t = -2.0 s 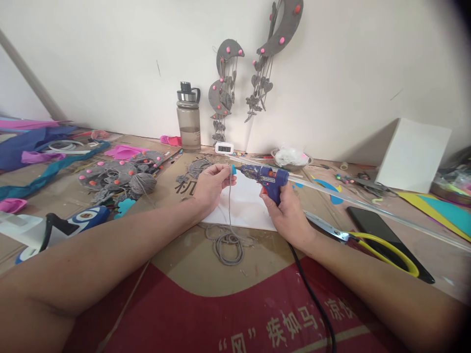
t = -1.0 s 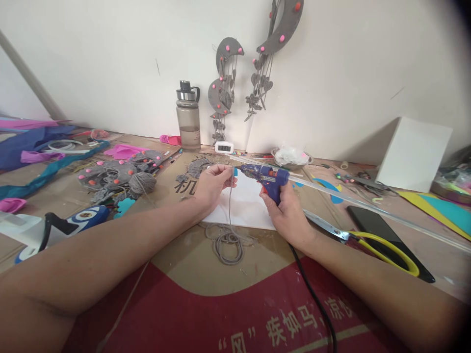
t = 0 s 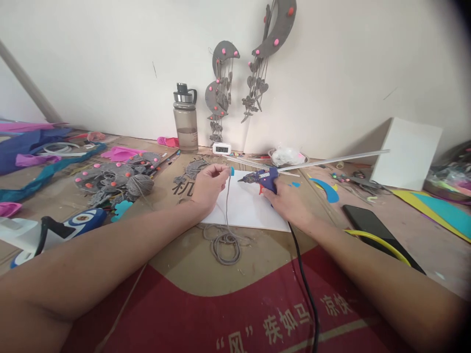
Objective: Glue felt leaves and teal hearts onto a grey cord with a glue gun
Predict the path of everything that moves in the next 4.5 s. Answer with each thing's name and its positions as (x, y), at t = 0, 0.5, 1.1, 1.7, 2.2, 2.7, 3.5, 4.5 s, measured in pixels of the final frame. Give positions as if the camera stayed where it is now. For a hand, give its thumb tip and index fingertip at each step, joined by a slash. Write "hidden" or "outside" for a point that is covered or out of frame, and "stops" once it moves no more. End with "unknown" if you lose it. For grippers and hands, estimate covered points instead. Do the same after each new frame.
small teal heart: (232, 172) (244, 179) (242, 178) (243, 181) (244, 183) (244, 183) (242, 182) (244, 186)
left hand: (231, 170)/(228, 173) (240, 179)/(244, 179) (242, 175)/(241, 174) (242, 179)/(241, 179) (243, 183)/(244, 182) (245, 181)/(247, 180) (243, 178)/(240, 181) (244, 185)/(242, 186)

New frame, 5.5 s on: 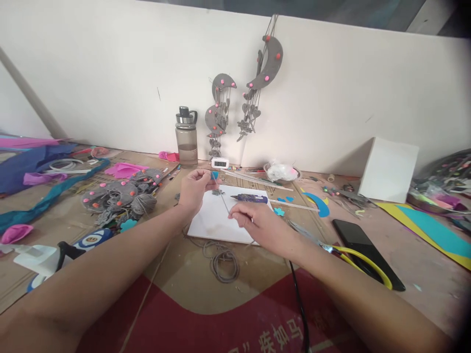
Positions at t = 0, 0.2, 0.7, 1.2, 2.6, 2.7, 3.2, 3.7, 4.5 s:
blue hot glue gun: (252, 199) (252, 199) (257, 202) (263, 185) (250, 189) stops
small teal heart: (215, 176) (218, 175) (220, 163) (221, 179) stops
left hand: (214, 172)/(211, 176) (216, 172)/(213, 175) (215, 160)/(213, 165) (219, 177)/(217, 180) stops
right hand: (236, 217)/(233, 226) (240, 235)/(251, 249) (257, 206)/(267, 211) (263, 199)/(263, 196) (246, 203)/(246, 197) stops

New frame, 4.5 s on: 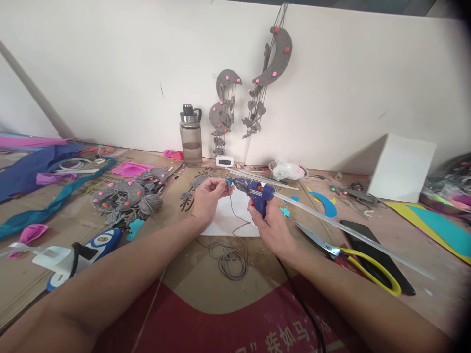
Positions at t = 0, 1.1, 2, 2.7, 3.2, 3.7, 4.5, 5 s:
small teal heart: (229, 182) (228, 183) (229, 182) (234, 187) (242, 191) (245, 196) (246, 197) (248, 198)
left hand: (227, 181)/(224, 183) (228, 181)/(225, 184) (227, 181)/(223, 183) (233, 188)/(234, 188) (239, 193)/(240, 194) (244, 192)/(240, 196) (246, 194)/(242, 197) (246, 192)/(248, 193)
right hand: (252, 206)/(253, 199) (251, 207)/(252, 200) (258, 200)/(259, 194) (255, 194)/(259, 194) (247, 197)/(249, 200) (251, 198)/(254, 204) (252, 197)/(252, 197) (254, 197)/(254, 200)

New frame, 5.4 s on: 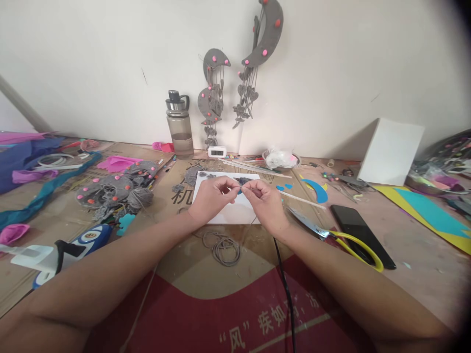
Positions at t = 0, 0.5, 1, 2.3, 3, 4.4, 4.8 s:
small teal heart: (239, 190) (238, 192) (241, 193) (215, 173) (215, 169) (231, 195) (232, 206)
grey cord: (226, 245) (226, 245) (227, 245) (228, 244) (198, 259) (198, 282) (197, 281)
left hand: (239, 190)/(238, 192) (239, 188)/(237, 192) (239, 192)/(243, 192) (215, 170)/(212, 172) (213, 168)/(211, 170) (231, 194)/(230, 194) (232, 204)/(233, 204)
right hand: (244, 189)/(243, 191) (244, 189)/(243, 190) (247, 190)/(245, 191) (262, 178)/(250, 189) (233, 349)/(241, 319) (219, 225)/(218, 235) (216, 232)/(216, 240)

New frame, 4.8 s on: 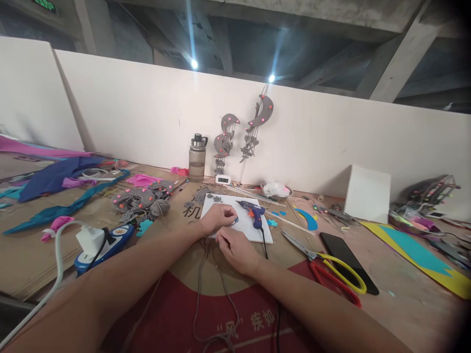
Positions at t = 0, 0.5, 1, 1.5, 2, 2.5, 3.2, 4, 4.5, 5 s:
blue hot glue gun: (255, 212) (255, 212) (255, 212) (255, 212) (255, 212) (255, 212) (255, 210) (267, 191) (263, 174) (250, 202)
small teal heart: (234, 222) (237, 222) (237, 222) (237, 217) (236, 214) (235, 211) (231, 200) (230, 203) (228, 201) (225, 197)
grey cord: (199, 284) (200, 278) (200, 280) (199, 280) (200, 273) (201, 265) stops
left hand: (235, 219)/(235, 220) (238, 222)/(236, 222) (238, 222)/(237, 223) (238, 215)/(236, 216) (237, 211)/(235, 212) (236, 208)/(234, 211) (229, 198)/(229, 200) (230, 200)/(228, 203) (229, 198)/(227, 201) (225, 195)/(223, 196)
right hand: (221, 239)/(220, 246) (218, 247)/(219, 251) (220, 247)/(220, 253) (222, 244)/(223, 250) (223, 246)/(222, 251) (230, 231)/(227, 234) (255, 217)/(262, 219) (264, 201)/(263, 202) (257, 185)/(258, 178) (243, 208)/(243, 212)

